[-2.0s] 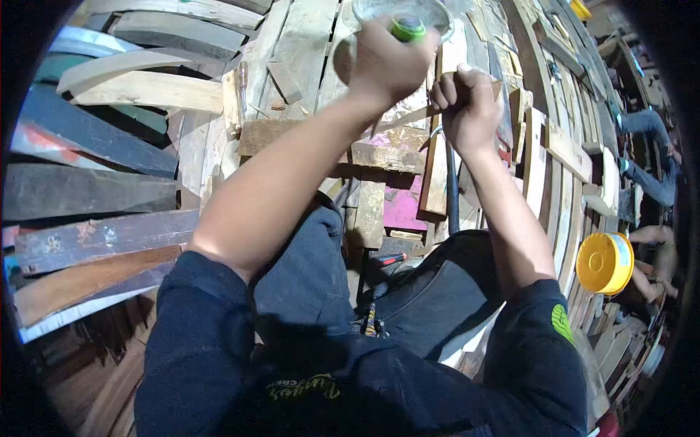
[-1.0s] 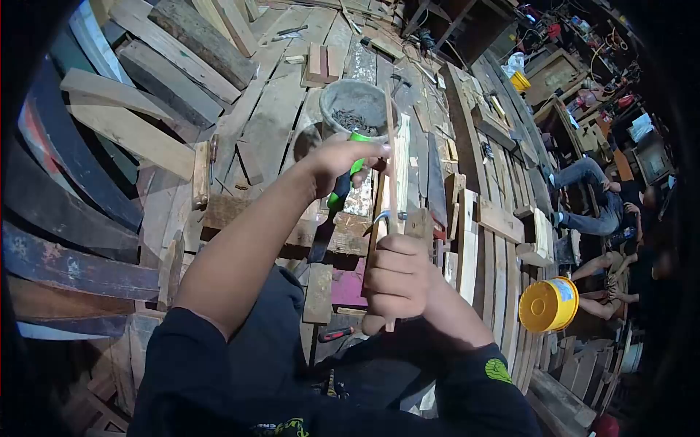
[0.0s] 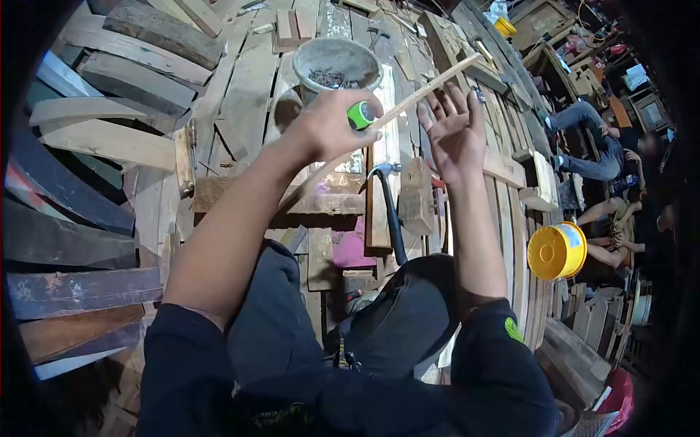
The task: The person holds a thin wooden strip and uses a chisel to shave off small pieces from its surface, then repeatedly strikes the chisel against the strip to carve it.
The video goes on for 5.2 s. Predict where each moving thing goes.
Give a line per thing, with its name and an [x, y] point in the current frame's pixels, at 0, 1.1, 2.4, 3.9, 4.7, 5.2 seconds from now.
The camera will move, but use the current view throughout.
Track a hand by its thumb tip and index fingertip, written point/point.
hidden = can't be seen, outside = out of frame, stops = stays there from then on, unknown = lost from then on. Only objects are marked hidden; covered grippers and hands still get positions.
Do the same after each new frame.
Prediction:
green and black handled chisel: [360, 116] [358, 122] [356, 120] [355, 121] [359, 130] [351, 114]
thin wooden strip: [381, 123] [397, 128] [385, 134] [384, 133] [392, 146] [396, 151]
left hand: [373, 133]/[371, 117] [374, 137]/[371, 130] [374, 137]/[372, 134] [373, 139]/[371, 132] [374, 152]/[370, 142] [378, 127]/[366, 127]
right hand: [476, 93]/[447, 81] [456, 101]/[447, 96] [452, 100]/[446, 96] [455, 105]/[449, 93] [529, 118]/[499, 103] [543, 116]/[508, 136]

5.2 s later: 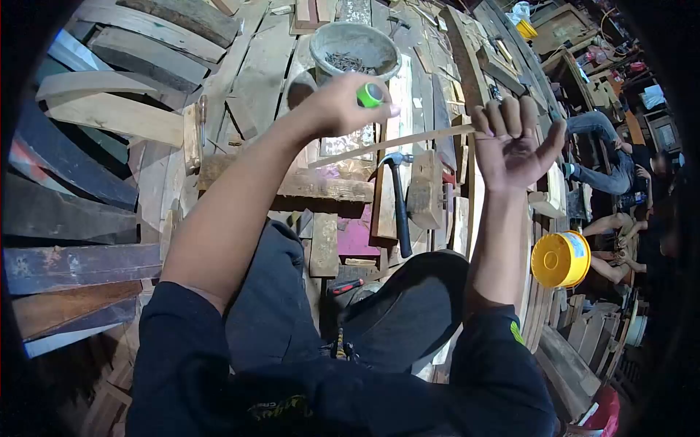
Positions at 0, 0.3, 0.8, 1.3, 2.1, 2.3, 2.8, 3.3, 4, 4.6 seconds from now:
green and black handled chisel: [369, 97] [339, 109] [346, 89] [333, 92] [321, 90] [325, 92] [335, 94] [327, 84] [329, 90] [337, 106]
thin wooden strip: [413, 139] [392, 149] [382, 152] [377, 134] [370, 136] [369, 145] [380, 136] [365, 142] [358, 144] [356, 146]
left hand: [396, 113]/[383, 112] [374, 42]/[362, 62] outside/[308, 12] [326, 15]/[326, 29] [317, 17]/[326, 25] [321, 17]/[329, 28] [334, 14]/[337, 27] [307, 1]/[305, 25] [311, 6]/[307, 29] [335, 25]/[335, 39]
right hand: [567, 119]/[531, 135] [498, 95]/[464, 132] [408, 107]/[417, 138] [419, 94]/[415, 119] [463, 96]/[454, 129] [436, 100]/[431, 130] [443, 97]/[439, 123] [413, 99]/[410, 122] [397, 104]/[396, 124] [385, 106]/[379, 131]

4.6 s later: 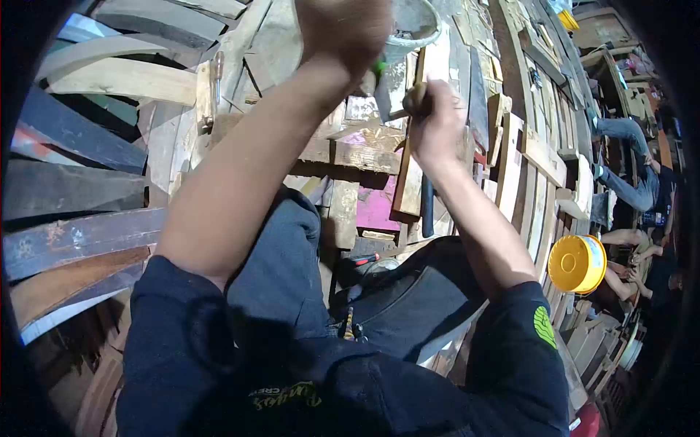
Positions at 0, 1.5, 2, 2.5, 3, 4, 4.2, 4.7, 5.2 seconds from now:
green and black handled chisel: [376, 68] [387, 66] [379, 65] [369, 42] [389, 104] [389, 64] [374, 26] [393, 78] [378, 64]
right hand: [431, 75]/[421, 103] [420, 79]/[421, 108] [414, 76]/[416, 111] [414, 80]/[421, 116] [419, 78]/[420, 112] [431, 73]/[421, 101] [434, 72]/[422, 96] [436, 71]/[423, 99] [436, 64]/[419, 84]

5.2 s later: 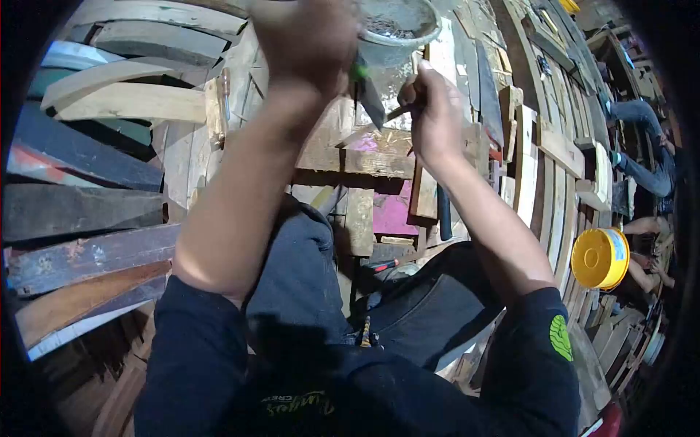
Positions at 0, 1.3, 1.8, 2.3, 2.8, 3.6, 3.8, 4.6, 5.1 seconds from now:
green and black handled chisel: [360, 71] [351, 48] [375, 96] [352, 68] [338, 40] [334, 36] [369, 74] [379, 92] [354, 59]
right hand: [429, 62]/[414, 85] [434, 64]/[428, 90] [436, 65]/[431, 91] [435, 67]/[430, 90] [434, 71]/[430, 95] [436, 71]/[428, 99] [441, 68]/[437, 91] [437, 68]/[433, 92] [434, 76]/[427, 100]

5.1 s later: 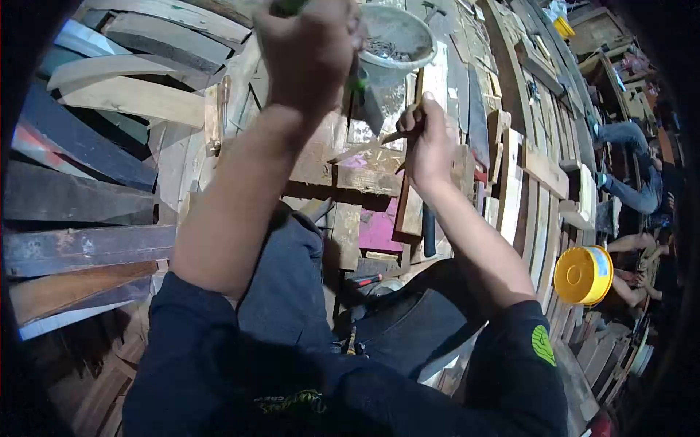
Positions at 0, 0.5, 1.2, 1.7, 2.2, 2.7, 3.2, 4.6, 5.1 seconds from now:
green and black handled chisel: [359, 81] [354, 71] [363, 98] [355, 75] [392, 42] [392, 47] [388, 104] [325, 25] [340, 120]
thin wooden strip: [387, 139] [385, 140] [383, 140] [386, 140] [383, 142] [392, 135] [394, 138] [397, 144] [432, 160]
left hand: outside/[333, 12] outside outside/[351, 22] outside/[348, 29] [423, 44]/[404, 63] [420, 42]/[413, 62] [404, 12]/[406, 33] [356, 17]/[349, 36] [361, 7]/[359, 23]
right hand: [426, 99]/[418, 121] [428, 98]/[415, 122] [421, 97]/[413, 120] [427, 97]/[416, 122] [430, 99]/[412, 123] [423, 91]/[413, 120] [435, 96]/[425, 117] [464, 89]/[461, 137] [505, 107]/[457, 110]

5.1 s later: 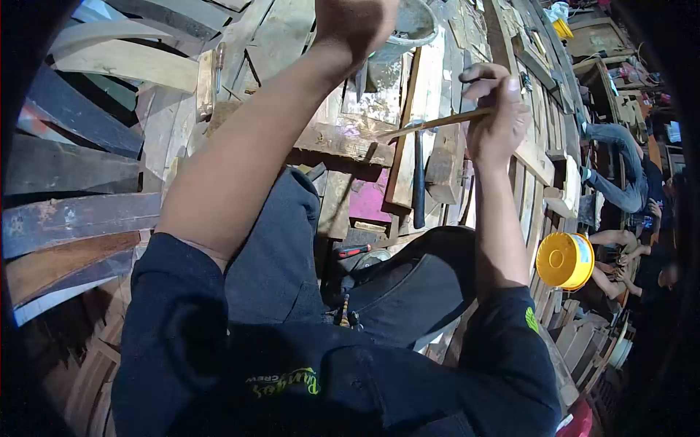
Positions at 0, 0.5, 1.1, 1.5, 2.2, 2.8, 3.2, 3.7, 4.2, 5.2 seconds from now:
green and black handled chisel: [361, 74] [360, 73] [357, 70] [373, 36] [419, 64] [415, 37] [411, 33] [428, 94] [432, 59] [429, 64]
thin wooden strip: [446, 120] [410, 128] [431, 119] [430, 119] [424, 116] [429, 117] [430, 118] [429, 115] [434, 115] [435, 118]
left hand: outside outside outside outside outside outside outside outside/[476, 7] outside outside
right hand: [517, 80]/[471, 78] [516, 78]/[501, 89] [531, 79]/[513, 94] [518, 72]/[501, 101] [492, 65]/[485, 103] [492, 71]/[483, 108] [492, 70]/[482, 109] [488, 66]/[478, 102] [494, 64]/[483, 100] [501, 72]/[491, 106]

